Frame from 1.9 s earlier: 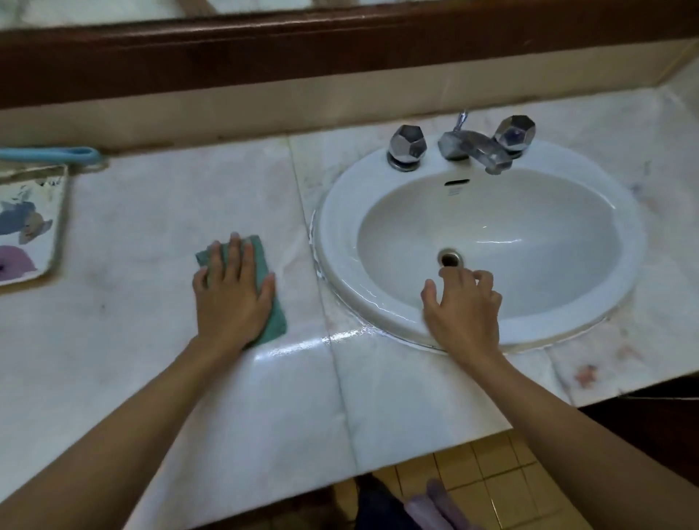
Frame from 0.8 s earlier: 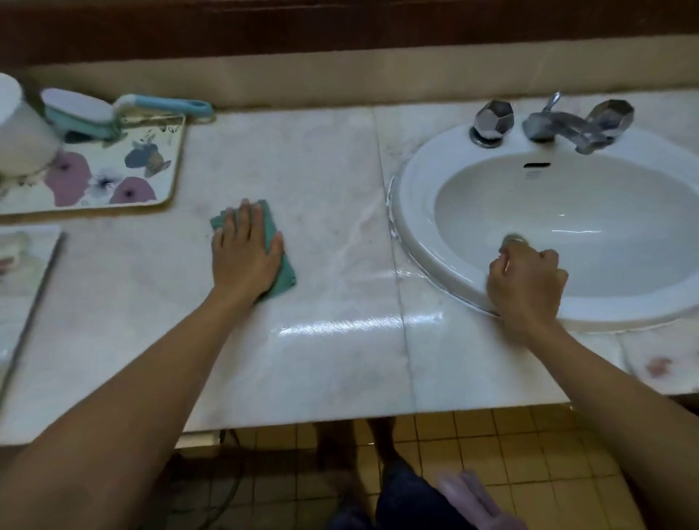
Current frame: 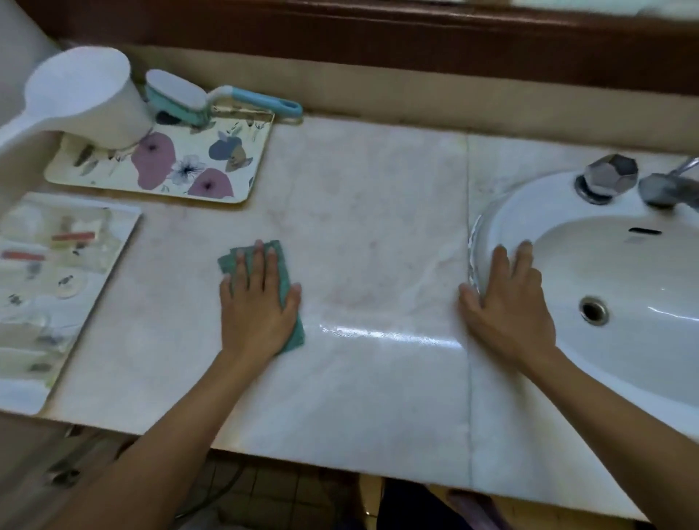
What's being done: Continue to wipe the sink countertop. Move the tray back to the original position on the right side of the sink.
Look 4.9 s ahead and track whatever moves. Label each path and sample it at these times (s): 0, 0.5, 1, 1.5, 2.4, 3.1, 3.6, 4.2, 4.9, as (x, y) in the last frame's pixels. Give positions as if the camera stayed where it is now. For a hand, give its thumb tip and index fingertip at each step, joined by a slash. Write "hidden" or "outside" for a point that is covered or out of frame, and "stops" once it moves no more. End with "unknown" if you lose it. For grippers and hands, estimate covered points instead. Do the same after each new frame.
green folded cloth: (262, 297) (397, 191) (290, 332) (224, 403) (271, 313) (240, 290) stops
white tray of toiletries: (46, 293) (46, 293) (46, 293) (46, 293) (46, 293) outside outside (274, 369) outside
left hand: (292, 283)/(265, 250) (421, 182)/(401, 155) (317, 322)/(298, 281) (251, 380)/(211, 351) (132, 438)/(126, 418) outside outside (153, 375)/(161, 345) outside
right hand: (467, 283)/(501, 249) (478, 282)/(501, 249) (494, 282)/(502, 252) (416, 393)/(411, 358) (253, 340)/(265, 291) (61, 221)/(68, 201) (89, 220)/(110, 214) (394, 340)/(409, 324) outside

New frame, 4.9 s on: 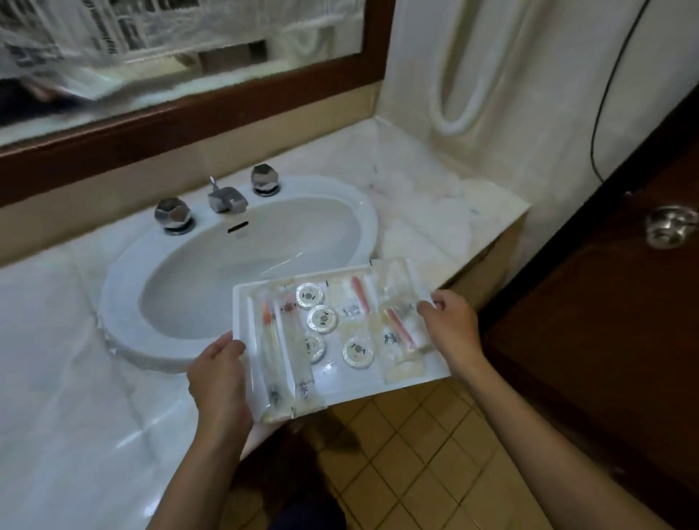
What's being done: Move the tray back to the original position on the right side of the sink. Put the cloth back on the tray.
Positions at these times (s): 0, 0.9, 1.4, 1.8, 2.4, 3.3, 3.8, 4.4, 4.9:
white tray of toiletries: (337, 337) (376, 220) (344, 174) (344, 171) (329, 169) (329, 169) hidden hidden hidden
left hand: (242, 345)/(242, 326) (327, 195)/(327, 187) (323, 149)/(326, 143) (331, 144)/(313, 155) (336, 153)/(321, 149) (244, 416)/(238, 397) outside outside outside
right hand: (418, 303)/(422, 308) (431, 170)/(435, 169) (387, 128)/(392, 132) (382, 126)/(386, 128) (380, 135)/(378, 127) (268, 319)/(253, 325) (47, 494)/(24, 495) outside outside

